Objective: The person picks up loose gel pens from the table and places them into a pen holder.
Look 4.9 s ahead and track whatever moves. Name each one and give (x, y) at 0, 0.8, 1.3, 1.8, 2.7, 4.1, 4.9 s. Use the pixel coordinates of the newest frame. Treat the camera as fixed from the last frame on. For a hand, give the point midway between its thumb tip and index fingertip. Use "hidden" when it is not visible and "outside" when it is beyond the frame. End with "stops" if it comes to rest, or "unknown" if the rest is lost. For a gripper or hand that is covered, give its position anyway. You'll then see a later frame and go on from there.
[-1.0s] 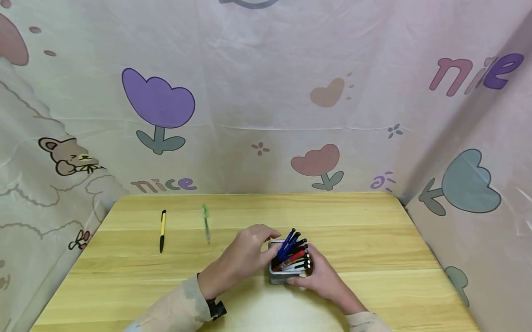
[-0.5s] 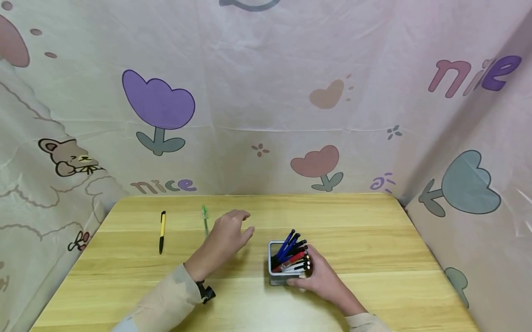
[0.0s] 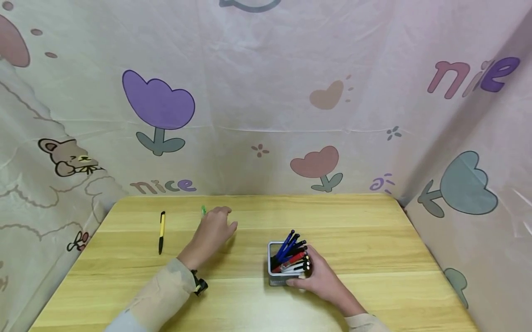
green gel pen: (204, 210) (205, 213) (206, 215) (209, 217) (241, 213) (285, 248) (289, 253)
left hand: (227, 218) (203, 224) (196, 228) (197, 227) (235, 215) (284, 248) (285, 257)

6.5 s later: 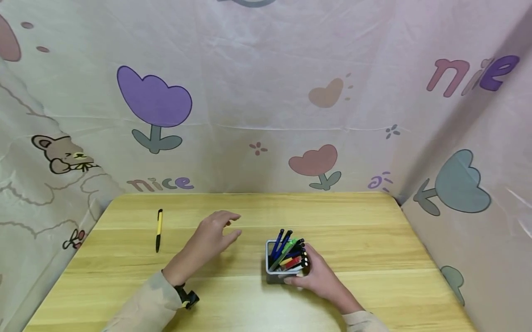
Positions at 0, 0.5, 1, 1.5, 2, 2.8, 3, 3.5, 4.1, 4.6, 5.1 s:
yellow and black gel pen: (159, 231) (159, 231) (159, 224) (159, 218) (159, 226) (174, 222) (185, 222) (220, 226) (259, 227) (277, 242) (284, 254)
left hand: (235, 226) (200, 219) (165, 219) (152, 229) (148, 232) (167, 223) (181, 216) (217, 220) (255, 227) (275, 243) (280, 257)

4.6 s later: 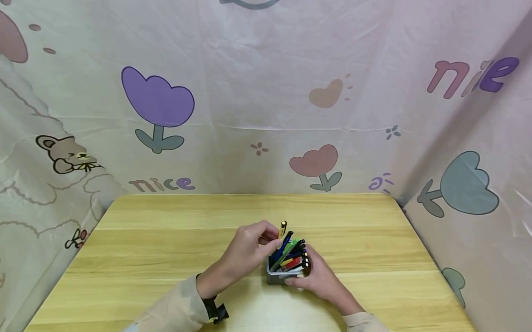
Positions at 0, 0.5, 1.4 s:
yellow and black gel pen: (278, 240) (285, 253) (287, 256)
left hand: (276, 242) (281, 257) (280, 258)

